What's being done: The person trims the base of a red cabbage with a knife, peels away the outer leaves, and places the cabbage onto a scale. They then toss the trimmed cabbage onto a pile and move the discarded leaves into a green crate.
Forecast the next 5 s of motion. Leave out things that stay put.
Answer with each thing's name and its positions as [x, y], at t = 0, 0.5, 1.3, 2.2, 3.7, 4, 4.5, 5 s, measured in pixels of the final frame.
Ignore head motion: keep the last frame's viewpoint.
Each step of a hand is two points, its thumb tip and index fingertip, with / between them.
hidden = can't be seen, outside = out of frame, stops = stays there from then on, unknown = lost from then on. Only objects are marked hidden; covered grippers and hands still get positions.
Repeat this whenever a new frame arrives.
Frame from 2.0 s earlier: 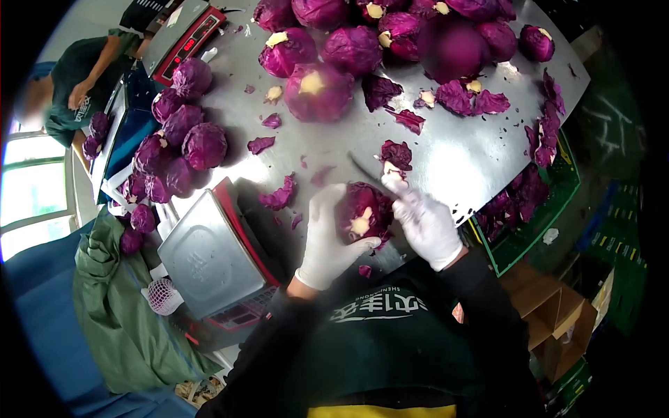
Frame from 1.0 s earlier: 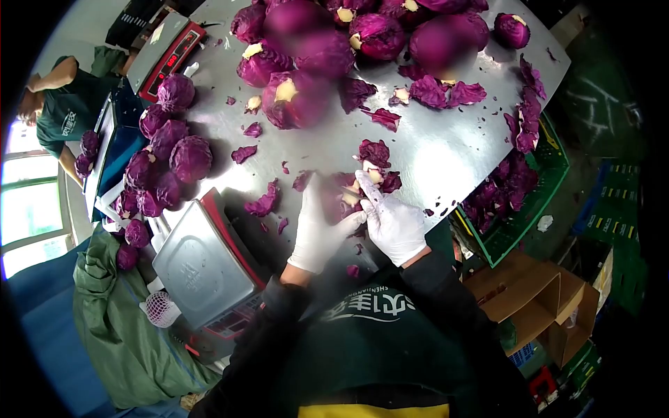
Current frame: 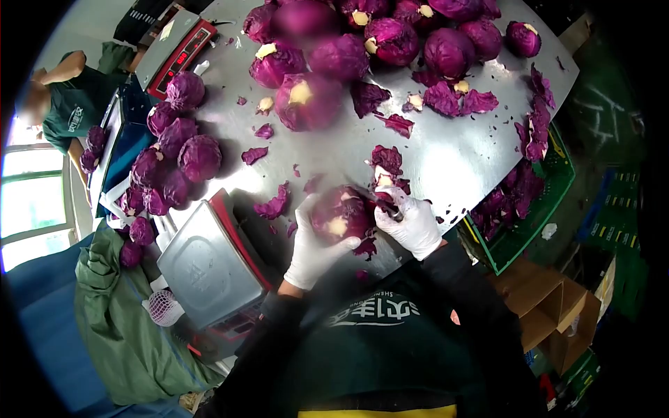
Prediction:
red cabbage: [341, 214] [341, 222] [350, 235] [356, 224] [361, 229] [349, 240] [341, 256] [346, 258]
small knife: [374, 201] [382, 193] [392, 183] [362, 230] [372, 209] [371, 200] [372, 196] [374, 192]
bunch of loose cabbage leaves: [389, 167] [383, 170] [375, 186] [379, 170] stops
left hand: [360, 240]/[321, 193] [345, 228]/[332, 195] [338, 220]/[323, 199] [367, 251]/[342, 199] [364, 255]/[355, 201] [357, 265]/[345, 210] [351, 274]/[339, 227] [355, 276]/[342, 217]
right hand: [376, 210]/[379, 187] [364, 196]/[371, 183] [395, 193]/[400, 185] [377, 248]/[381, 208] [380, 233]/[378, 207] [378, 226]/[378, 192] [393, 201]/[395, 184] [363, 220]/[368, 199]

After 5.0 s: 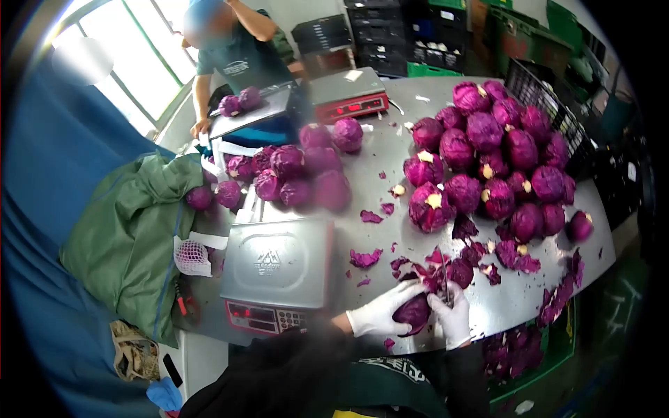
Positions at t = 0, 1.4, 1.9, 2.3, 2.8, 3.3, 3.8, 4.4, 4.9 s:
red cabbage: [412, 311] [409, 283] [405, 285] [415, 284] [405, 292] [411, 289] [378, 282] [239, 168] [266, 162]
small knife: [445, 284] [452, 271] [431, 277] [415, 291] [496, 250] [431, 291] hidden hidden hidden
bunch of loose cabbage leaves: [447, 273] [447, 273] [447, 273] [447, 273] [447, 273] [447, 273] [447, 273] [450, 276] [533, 303]
left hand: [409, 327]/[427, 285] [389, 268]/[421, 276] [382, 268]/[404, 274] [391, 271]/[412, 277] [383, 273]/[402, 276] [392, 272]/[404, 267] [353, 253]/[399, 269] [238, 166]/[230, 169] [268, 155]/[248, 142]
right hand: [429, 297]/[437, 288] [428, 300]/[436, 279] [433, 296]/[445, 279] [407, 306]/[430, 267] [484, 271]/[490, 265] [422, 297]/[429, 274] [434, 278]/[441, 266] [410, 305]/[428, 267] [514, 302]/[531, 294]

